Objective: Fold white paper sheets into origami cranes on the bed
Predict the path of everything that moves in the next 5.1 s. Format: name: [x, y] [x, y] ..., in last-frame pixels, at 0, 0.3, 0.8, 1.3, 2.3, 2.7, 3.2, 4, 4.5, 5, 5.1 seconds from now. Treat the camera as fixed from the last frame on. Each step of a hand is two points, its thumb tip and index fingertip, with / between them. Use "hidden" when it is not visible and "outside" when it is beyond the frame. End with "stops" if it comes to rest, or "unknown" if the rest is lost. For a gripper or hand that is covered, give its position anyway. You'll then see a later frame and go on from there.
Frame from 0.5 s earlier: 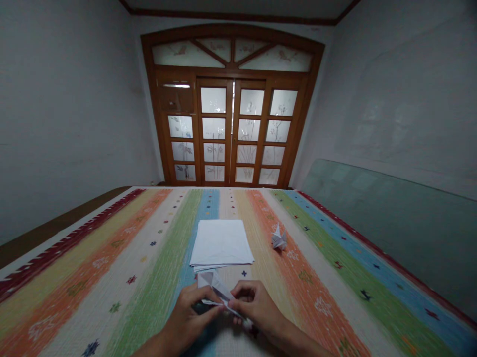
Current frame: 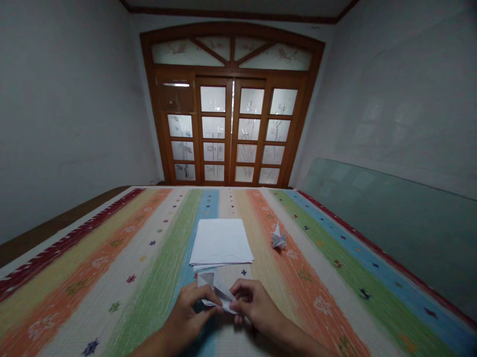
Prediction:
partly folded white origami paper: [220, 291] [218, 289] [216, 285] [214, 280] [214, 289] [213, 295] [217, 299] [220, 300] [223, 297] [224, 299] [223, 300]
left hand: [223, 305]/[219, 311] [221, 297]/[214, 306] [217, 292]/[215, 296] [219, 283]/[213, 287] [213, 292]/[207, 291] [212, 302]/[203, 276] [213, 301]/[208, 282] [214, 307]/[219, 291] [214, 305]/[222, 294] [220, 310]/[221, 304] [222, 313]/[221, 305]
right hand: [223, 307]/[229, 303] [222, 306]/[223, 305] [224, 305]/[214, 303] [226, 297]/[230, 297] [225, 312]/[233, 297] [229, 319]/[231, 316] [231, 316]/[222, 312] [231, 304]/[226, 302] [239, 297]/[234, 304] [236, 312]/[232, 320] [235, 312]/[230, 319]

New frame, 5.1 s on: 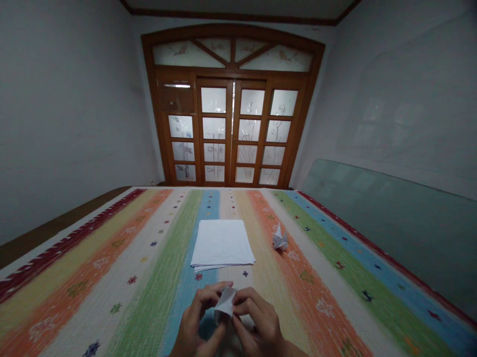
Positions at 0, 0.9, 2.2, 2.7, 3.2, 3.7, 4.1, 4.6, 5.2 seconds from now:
partly folded white origami paper: [225, 302] [220, 309] [230, 294] [232, 295] [228, 300] [231, 291] [233, 285] [238, 286] [235, 290]
left hand: [224, 315]/[223, 307] [225, 321]/[218, 308] [225, 302]/[219, 292] [229, 307]/[225, 311] [229, 305]/[229, 305] [232, 300]/[232, 290] [226, 296]/[228, 288] [225, 294]/[227, 291] [218, 299]/[219, 298]
right hand: [238, 314]/[233, 321] [235, 318]/[223, 308] [234, 298]/[231, 304] [230, 301]/[229, 307] [227, 299]/[227, 302] [232, 288]/[231, 288] [233, 285]/[234, 284] [233, 285]/[235, 291] [234, 295]/[241, 295]

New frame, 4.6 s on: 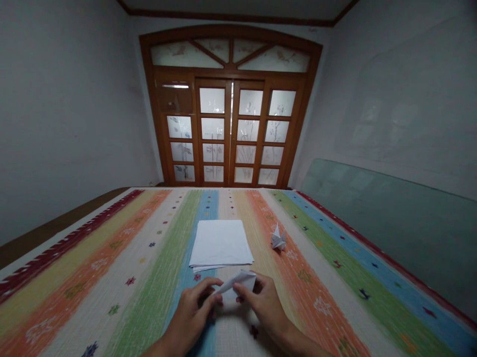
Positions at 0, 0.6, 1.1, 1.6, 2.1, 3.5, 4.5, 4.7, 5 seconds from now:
partly folded white origami paper: [236, 286] [233, 289] [227, 300] [226, 301] [220, 291] [220, 296] [223, 298] [225, 302] [225, 302]
left hand: [223, 293]/[226, 290] [216, 299]/[217, 298] [213, 300]/[212, 293] [215, 307]/[219, 304] [215, 286]/[213, 285] [222, 299]/[222, 288] [217, 287]/[214, 278] [220, 292]/[220, 289] [224, 296]/[220, 277]
right hand: [231, 284]/[233, 290] [232, 294]/[239, 295] [240, 314]/[228, 303] [239, 322]/[221, 307] [230, 297]/[224, 281] [231, 306]/[224, 286] [230, 293]/[227, 277] [227, 298]/[226, 297] [230, 293]/[230, 295]

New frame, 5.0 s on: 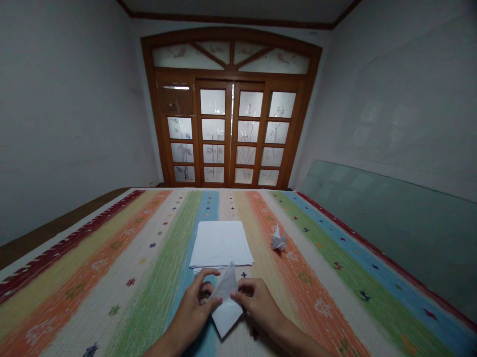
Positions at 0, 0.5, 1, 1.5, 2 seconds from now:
partly folded white origami paper: [226, 302] [226, 294] stops
left hand: [225, 297]/[220, 278] [222, 294]/[218, 272] [220, 298]/[219, 294] [216, 289]/[219, 294] [223, 288]/[217, 275]
right hand: [230, 294]/[231, 296] [234, 293]/[233, 278] [235, 290]/[236, 290] [236, 289]/[229, 294] [231, 289]/[231, 280]

